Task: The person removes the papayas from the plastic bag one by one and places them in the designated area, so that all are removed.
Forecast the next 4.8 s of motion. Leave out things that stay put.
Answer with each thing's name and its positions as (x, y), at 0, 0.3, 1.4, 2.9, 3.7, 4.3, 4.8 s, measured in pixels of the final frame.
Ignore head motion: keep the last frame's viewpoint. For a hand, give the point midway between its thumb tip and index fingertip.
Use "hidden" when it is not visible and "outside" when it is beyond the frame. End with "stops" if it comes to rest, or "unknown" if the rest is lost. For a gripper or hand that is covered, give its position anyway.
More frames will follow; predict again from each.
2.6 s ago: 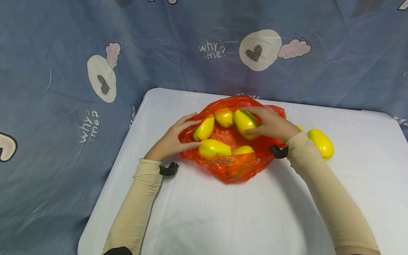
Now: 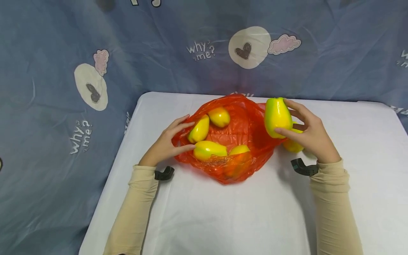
yellow-green papaya: (278, 118) (290, 119) (331, 126) (343, 139) stops
right hand: (272, 115) (285, 117) (325, 125) (332, 132) stops

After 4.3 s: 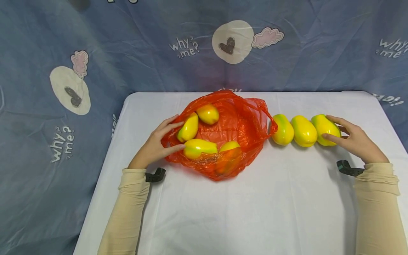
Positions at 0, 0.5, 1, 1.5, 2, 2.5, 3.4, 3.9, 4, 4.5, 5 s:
right hand: (316, 124) (317, 124) (319, 123) (318, 124) (317, 125) (318, 124) (316, 115) (298, 116) (294, 116) (274, 116) (256, 117)

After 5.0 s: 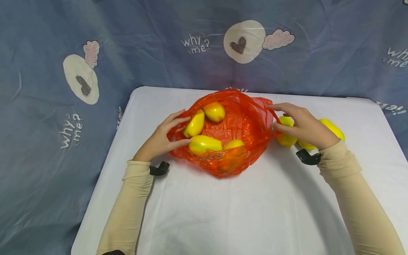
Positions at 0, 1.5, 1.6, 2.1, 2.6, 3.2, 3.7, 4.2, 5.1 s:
yellow-green papaya: (214, 111) (214, 111) (214, 111) (213, 108) (212, 108) (213, 109) (215, 112) (219, 114) (240, 113)
right hand: (263, 117) (212, 113) (209, 113) (207, 110) (204, 110) (204, 111) (205, 113) (210, 115) (236, 115)

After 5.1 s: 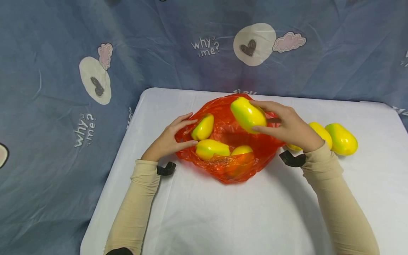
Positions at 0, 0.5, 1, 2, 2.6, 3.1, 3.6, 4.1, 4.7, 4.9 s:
yellow-green papaya: (249, 115) (280, 115) (303, 112) (352, 110) (372, 117) (375, 127) (374, 136) (366, 139) stops
right hand: (245, 117) (278, 116) (300, 114) (348, 113) (368, 117) (372, 127) (370, 134) (361, 136) stops

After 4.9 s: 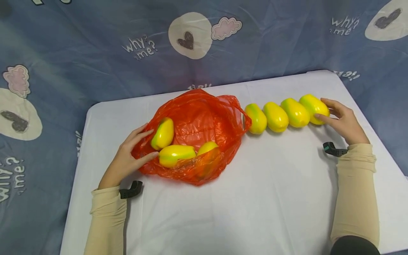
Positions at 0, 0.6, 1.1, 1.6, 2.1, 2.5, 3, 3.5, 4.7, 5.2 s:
right hand: (311, 106) (311, 106) (312, 106) (323, 102) (323, 96) (298, 98) (267, 99) (234, 105) (181, 124) (166, 127)

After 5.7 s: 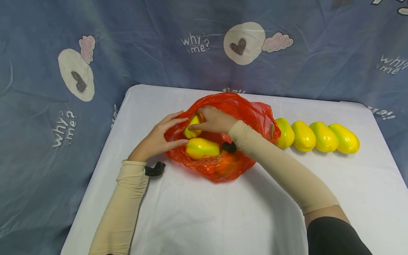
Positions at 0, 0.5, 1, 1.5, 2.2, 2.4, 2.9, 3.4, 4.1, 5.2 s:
yellow-green papaya: (194, 127) (197, 125) (198, 125) (200, 124) (202, 124) (204, 123) (210, 121) (220, 120) (236, 121) (268, 135)
right hand: (187, 124) (186, 122) (186, 122) (187, 122) (190, 121) (191, 120) (198, 121) (208, 119) (229, 121) (262, 132)

